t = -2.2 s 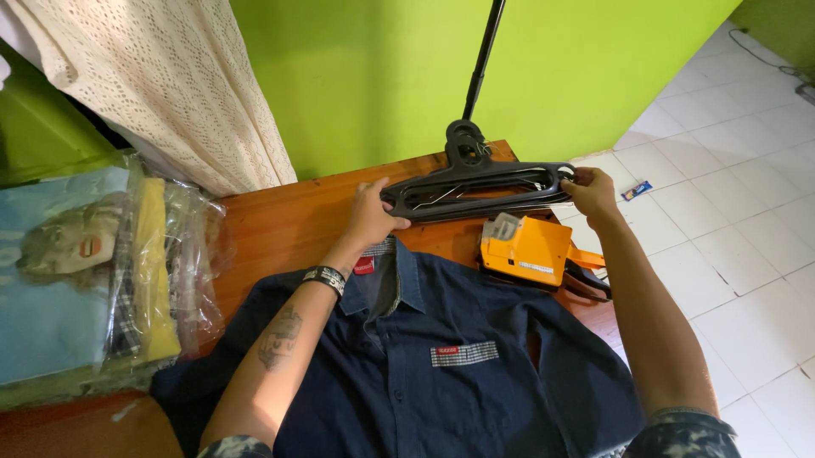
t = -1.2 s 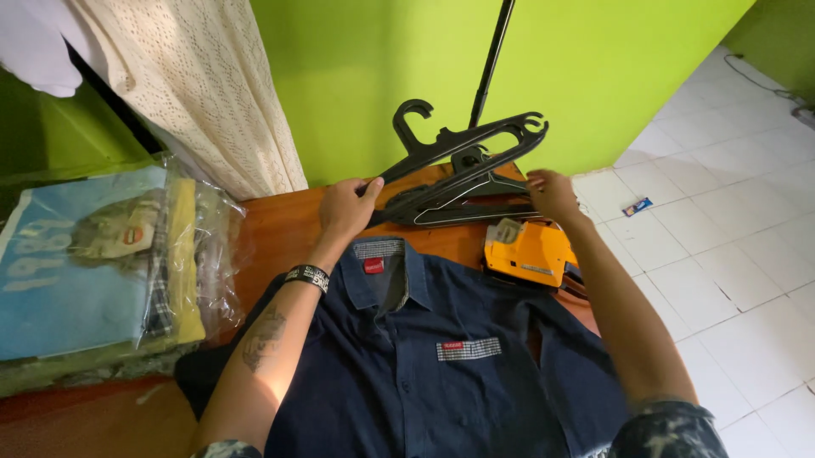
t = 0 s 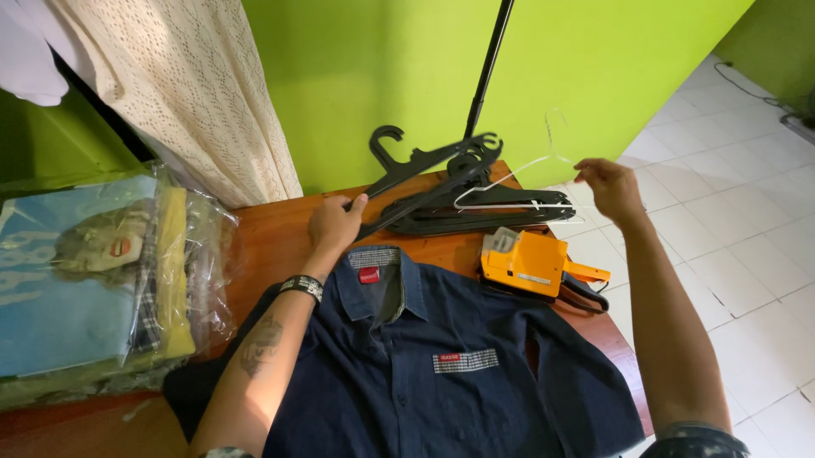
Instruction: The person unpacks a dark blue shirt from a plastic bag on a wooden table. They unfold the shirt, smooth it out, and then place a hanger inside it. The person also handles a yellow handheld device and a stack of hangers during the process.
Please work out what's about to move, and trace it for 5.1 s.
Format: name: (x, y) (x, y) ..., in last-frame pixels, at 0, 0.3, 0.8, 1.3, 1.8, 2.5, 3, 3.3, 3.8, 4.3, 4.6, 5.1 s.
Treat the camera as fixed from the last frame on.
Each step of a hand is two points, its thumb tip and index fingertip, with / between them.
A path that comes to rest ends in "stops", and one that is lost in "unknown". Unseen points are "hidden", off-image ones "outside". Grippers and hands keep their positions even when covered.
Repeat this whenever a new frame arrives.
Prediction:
black plastic hanger: (423, 167) (459, 192) (478, 197) (474, 202) stops
white wire hanger: (535, 184) (529, 171) (523, 178) (516, 185) (461, 201) (306, 245) (296, 277) (309, 282) (367, 296) (410, 287) (411, 288) (420, 295)
dark blue button-up shirt: (405, 369) (405, 369) (405, 369) (405, 369) (405, 369) (405, 369) (412, 384) (410, 393) (407, 394) (411, 396) stops
left hand: (364, 195)/(353, 213) (397, 197)/(382, 205) (416, 202)/(407, 201) (430, 164)/(439, 182) (428, 191)/(429, 191) (328, 192)/(323, 207) (322, 235)/(313, 246) (335, 234)/(335, 245) (406, 255)/(403, 251) (332, 230)/(350, 219) (376, 296)/(369, 272) (342, 281)/(346, 268)
right hand: (584, 170)/(579, 169) (577, 158)/(570, 156) (571, 167)/(566, 165) (565, 169)/(560, 168) (510, 174)/(504, 169) (466, 238)/(447, 226) (416, 289)/(394, 277) (412, 278)/(408, 261) (410, 266)/(417, 265) (439, 248)/(436, 240) (441, 249)/(437, 233) (450, 255)/(445, 242)

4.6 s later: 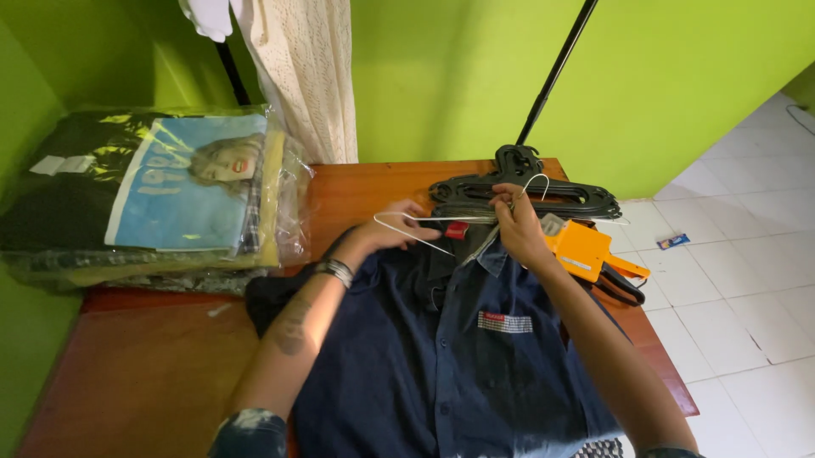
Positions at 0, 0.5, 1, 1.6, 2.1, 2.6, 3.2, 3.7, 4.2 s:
white wire hanger: (469, 230) (476, 236) (487, 229) (493, 219) (457, 209) (441, 210) stops
left hand: (434, 236)/(428, 220) (405, 222)/(409, 213) (411, 229)/(409, 219) (450, 237)/(451, 231) (422, 204)/(422, 199) (414, 214)/(416, 201) (420, 290)/(421, 284) (445, 273)/(445, 268) (445, 273)/(444, 266)
right hand: (499, 202)/(496, 189) (507, 206)/(504, 196) (504, 208)/(504, 198) (482, 212)/(475, 205) (476, 235)/(481, 220) (452, 269)/(447, 245) (439, 282)/(451, 273) (454, 278)/(451, 263) (456, 275)/(462, 257)

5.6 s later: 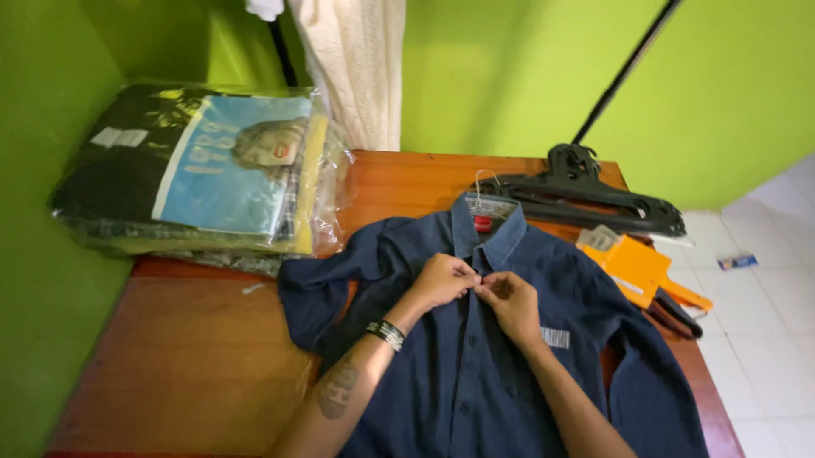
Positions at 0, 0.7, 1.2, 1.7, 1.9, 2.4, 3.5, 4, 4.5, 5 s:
dark blue button-up shirt: (472, 346) (474, 325) (471, 342) (476, 344) (476, 342) (469, 339) (480, 327) stops
left hand: (478, 280)/(476, 282) (474, 275)/(474, 265) (478, 281)/(482, 271) (478, 277)/(480, 269) (461, 248)/(472, 235) (467, 244)/(470, 238) (486, 229)/(483, 223) (490, 233)/(489, 232) stops
right hand: (479, 287)/(485, 283) (481, 281)/(484, 280) (488, 286)/(487, 287) (502, 283)/(500, 282) (502, 262)/(498, 238) (500, 257)/(494, 244) (494, 239)/(496, 231) (499, 238)/(498, 226) (499, 236)/(497, 230) (500, 230)/(494, 227)

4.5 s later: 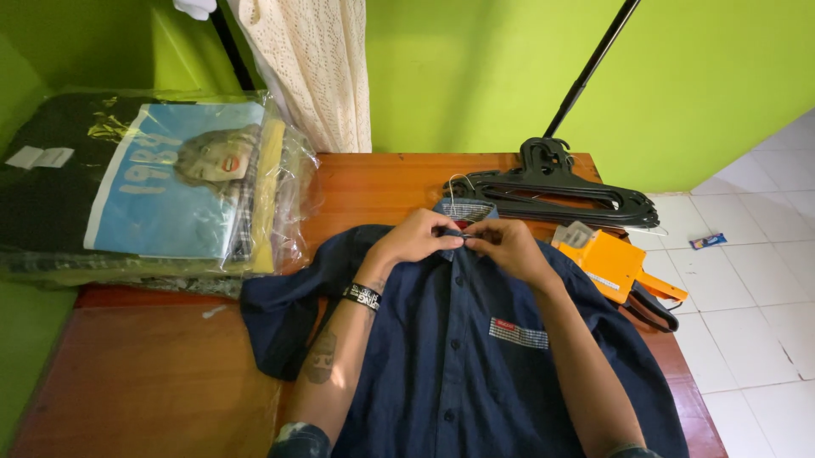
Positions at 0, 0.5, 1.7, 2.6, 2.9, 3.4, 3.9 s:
dark blue button-up shirt: (455, 343) (455, 343) (455, 338) (446, 294) (447, 270) (443, 265) (442, 295)
left hand: (460, 243)/(458, 239) (460, 241)/(459, 236) (461, 240)/(462, 228) (455, 237)/(458, 226) (456, 217)/(458, 208) (434, 185)/(431, 165) (432, 196)/(421, 184)
right hand: (469, 243)/(466, 236) (470, 237)/(464, 233) (475, 225)/(481, 215) (470, 233)/(470, 229) (468, 222)/(469, 215) (462, 211)/(464, 197) (489, 216)/(501, 198)

